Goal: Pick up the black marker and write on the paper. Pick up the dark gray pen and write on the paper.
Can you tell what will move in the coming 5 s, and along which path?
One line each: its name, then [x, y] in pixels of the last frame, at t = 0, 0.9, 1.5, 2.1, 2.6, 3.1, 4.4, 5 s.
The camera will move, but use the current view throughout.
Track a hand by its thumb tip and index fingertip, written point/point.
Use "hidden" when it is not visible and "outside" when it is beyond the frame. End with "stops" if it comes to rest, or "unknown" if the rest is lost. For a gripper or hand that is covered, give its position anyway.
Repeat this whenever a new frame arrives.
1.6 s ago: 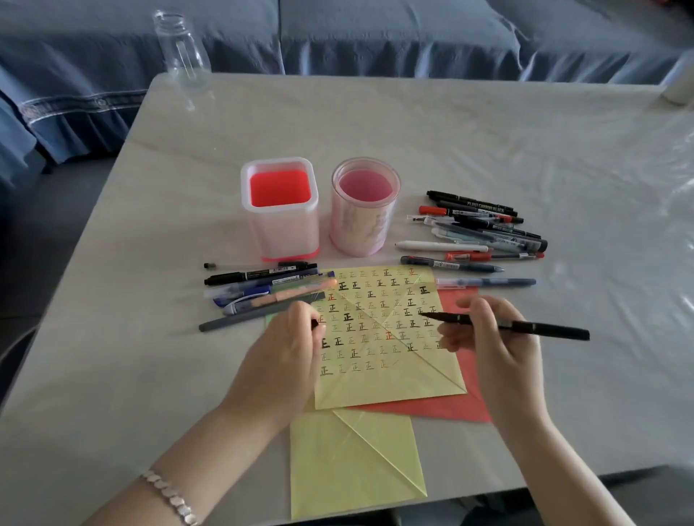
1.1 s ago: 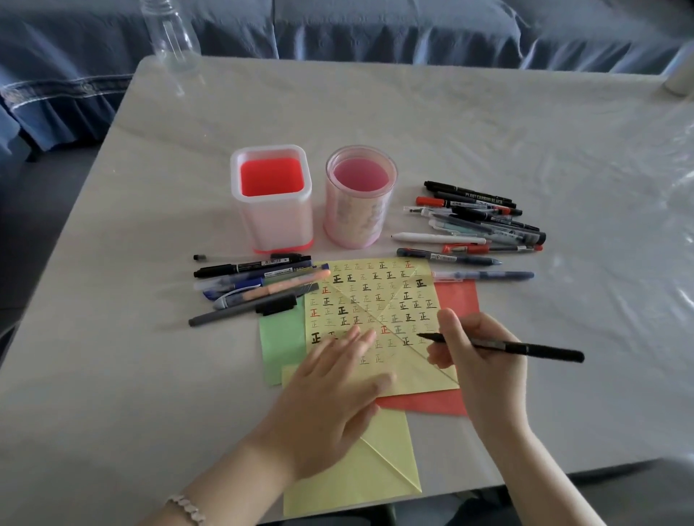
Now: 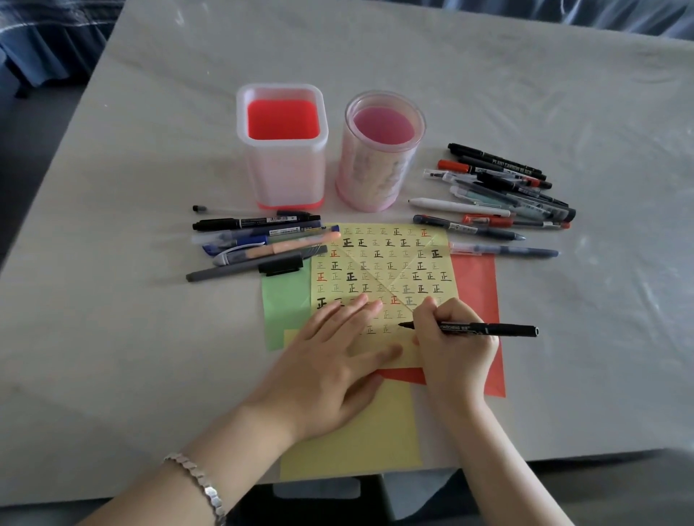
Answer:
black marker: [468, 329] [476, 328] [471, 328] [493, 318] [493, 311] [498, 295] [490, 298] [255, 220]
black marker cap: [281, 266] [281, 266] [281, 266] [281, 266] [288, 271] [349, 297] [411, 302] hidden
left hand: [380, 371]/[395, 352] [381, 371]/[395, 352] [381, 370]/[396, 351] [354, 340]/[370, 315] [282, 297]/[277, 275] [369, 299]/[368, 292] [447, 301]/[442, 331] [229, 234]/[227, 224]
right hand: [428, 300]/[431, 334] [432, 304]/[438, 339] [428, 307]/[436, 341] [435, 283]/[443, 311] [423, 280]/[439, 309] [503, 255]/[434, 279] [462, 275]/[452, 308] [488, 265]/[474, 243]

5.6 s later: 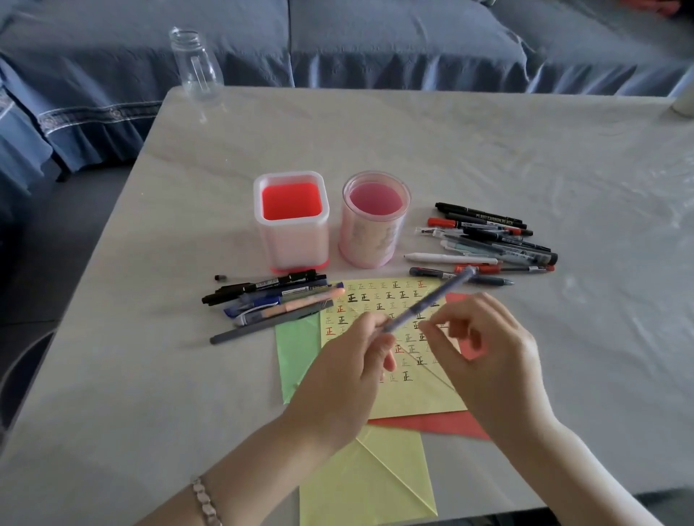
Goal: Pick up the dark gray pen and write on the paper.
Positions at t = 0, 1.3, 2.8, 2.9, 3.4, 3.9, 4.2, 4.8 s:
dark gray pen: [425, 303] [501, 357] [477, 371] [476, 371] [480, 370] [478, 370] [476, 370] [489, 367]
clear pen cap: [382, 331] [291, 338] [281, 340] stops
left hand: [395, 326]/[410, 331] [294, 343]/[290, 332] [404, 416]/[416, 394] [403, 417]/[416, 395] [404, 416]/[416, 393] [404, 416]/[416, 393] [404, 416]/[417, 392] [396, 404]/[408, 381]
right hand: [417, 318]/[430, 329] [469, 325]/[450, 346] [439, 348]/[451, 379] [439, 348]/[452, 379] [443, 354]/[458, 380] [439, 352]/[453, 378] [441, 354]/[457, 380] [446, 336]/[454, 370]

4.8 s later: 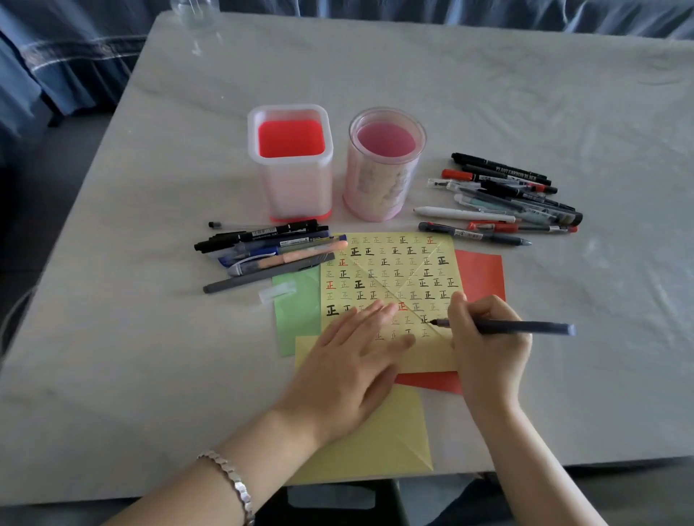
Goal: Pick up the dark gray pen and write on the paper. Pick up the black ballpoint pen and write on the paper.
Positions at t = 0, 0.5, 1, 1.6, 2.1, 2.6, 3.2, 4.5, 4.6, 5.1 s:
dark gray pen: [502, 326] [493, 317] [500, 304] [484, 317] [508, 327] [275, 253] [268, 249] stops
clear pen cap: [278, 292] [283, 296] [359, 302] [383, 319] [434, 329] [316, 290] [223, 260] stops
black ballpoint pen: [474, 234] [474, 234] [474, 234] [474, 234] [474, 234] [471, 235] [493, 283] [566, 328] [562, 330] [532, 329]
left hand: [396, 361]/[411, 339] [281, 310]/[278, 294] [383, 299]/[378, 296] [416, 331]/[415, 324] [450, 326]/[448, 348] [257, 262]/[259, 255] [392, 337]/[382, 288] [396, 345]/[393, 303] [411, 353]/[413, 316] [413, 359]/[416, 328]
right hand: [454, 295]/[461, 330] [431, 290]/[453, 317] [494, 241]/[448, 286] [467, 271]/[437, 319] [484, 306]/[457, 332] [456, 234]/[445, 214] [492, 231]/[449, 241] [483, 288]/[488, 310] [488, 289]/[490, 309] [472, 304]/[485, 339]

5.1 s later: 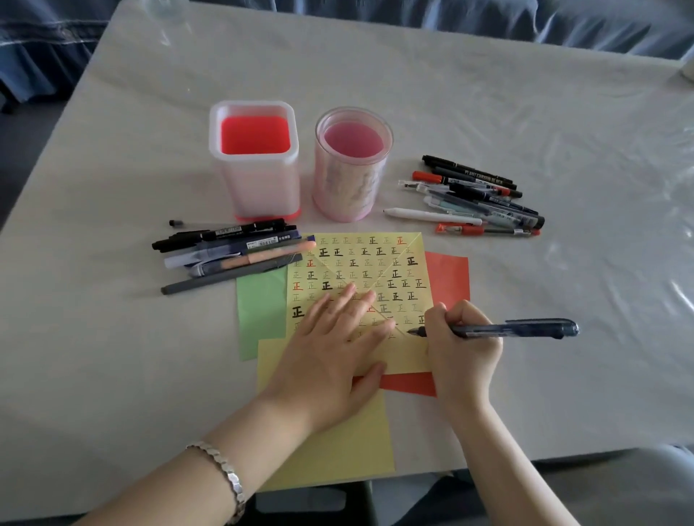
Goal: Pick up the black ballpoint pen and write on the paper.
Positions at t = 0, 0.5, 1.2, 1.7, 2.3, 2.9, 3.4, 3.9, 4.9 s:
black ballpoint pen: [493, 330] [489, 333] [492, 333] [489, 331] [521, 332] [500, 268] [471, 319] [487, 336] [240, 228]
left hand: [379, 360]/[383, 329] [380, 361]/[384, 329] [381, 360]/[384, 328] [381, 360]/[384, 328] [378, 361]/[384, 326] [380, 360]/[386, 324] [379, 361]/[386, 324] [377, 355]/[383, 322] [211, 233]/[218, 228]
right hand: [437, 305]/[450, 339] [431, 308]/[437, 340] [433, 316]/[445, 343] [430, 318]/[444, 344] [456, 294]/[458, 330] [505, 245]/[498, 209] [488, 257]/[428, 269] [514, 251]/[503, 318] [444, 226]/[432, 207]

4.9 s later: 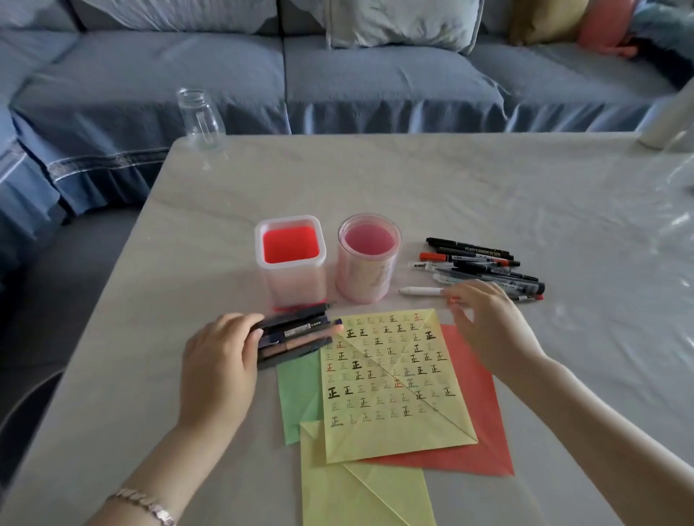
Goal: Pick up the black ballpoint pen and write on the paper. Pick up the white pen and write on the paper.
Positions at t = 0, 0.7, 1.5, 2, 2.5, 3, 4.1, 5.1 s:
white pen: [442, 292] [401, 349] [547, 345] [533, 333] [543, 384] [539, 393] [524, 399] [520, 397]
left hand: [257, 329]/[260, 322] [408, 346]/[414, 359] [398, 433]/[380, 383] [398, 439]/[380, 382] [421, 430]/[414, 389] [421, 432]/[419, 391] stops
right hand: [454, 304]/[440, 287] [408, 339]/[404, 332] [633, 299]/[599, 346] [562, 297]/[552, 329] [499, 359]/[501, 362] [468, 363]/[485, 409] [463, 375]/[471, 409] [459, 381]/[474, 416]

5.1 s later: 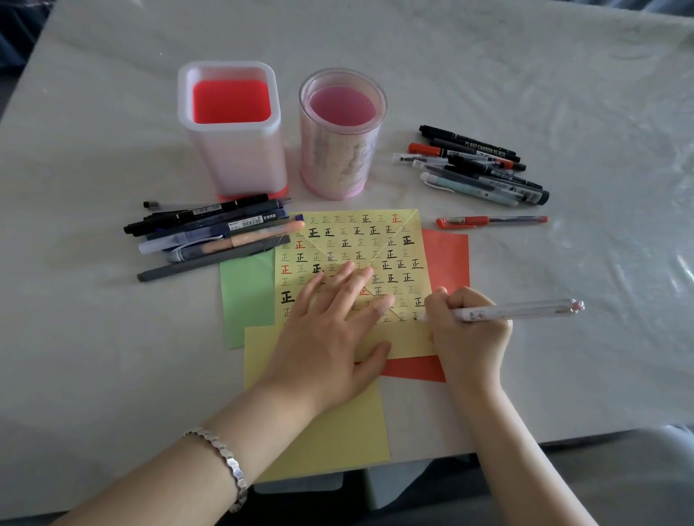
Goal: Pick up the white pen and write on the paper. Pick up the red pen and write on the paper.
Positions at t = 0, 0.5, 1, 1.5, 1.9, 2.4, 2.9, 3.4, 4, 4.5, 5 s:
white pen: [501, 311] [529, 314] [567, 266] [505, 305] [474, 309] [388, 260] [231, 203] [213, 207] stops
red pen: [492, 221] [492, 221] [492, 221] [492, 221] [492, 221] [492, 221] [494, 222] [438, 227] [441, 274] [459, 299] [362, 348]
red pen cap: [452, 222] [452, 222] [452, 222] [452, 222] [452, 222] [452, 222] [454, 224] [376, 263] [361, 305] [252, 269] [204, 291]
left hand: [385, 341]/[384, 304] [384, 341]/[385, 305] [385, 340]/[386, 302] [384, 341]/[387, 300] [380, 328]/[378, 276] [330, 272]/[364, 230] [197, 230]/[209, 205] [395, 257]/[392, 225] [380, 308]/[389, 307] [244, 280]/[261, 280] [305, 381]/[278, 292]
right hand: [434, 291]/[444, 329] [457, 271]/[450, 305] [514, 235]/[507, 244] [518, 224]/[515, 303] [454, 260]/[464, 279] [377, 266]/[381, 244] [487, 238]/[470, 210] [410, 248]/[385, 234] [355, 249]/[400, 296] [405, 257]/[417, 301] [303, 363]/[337, 303]

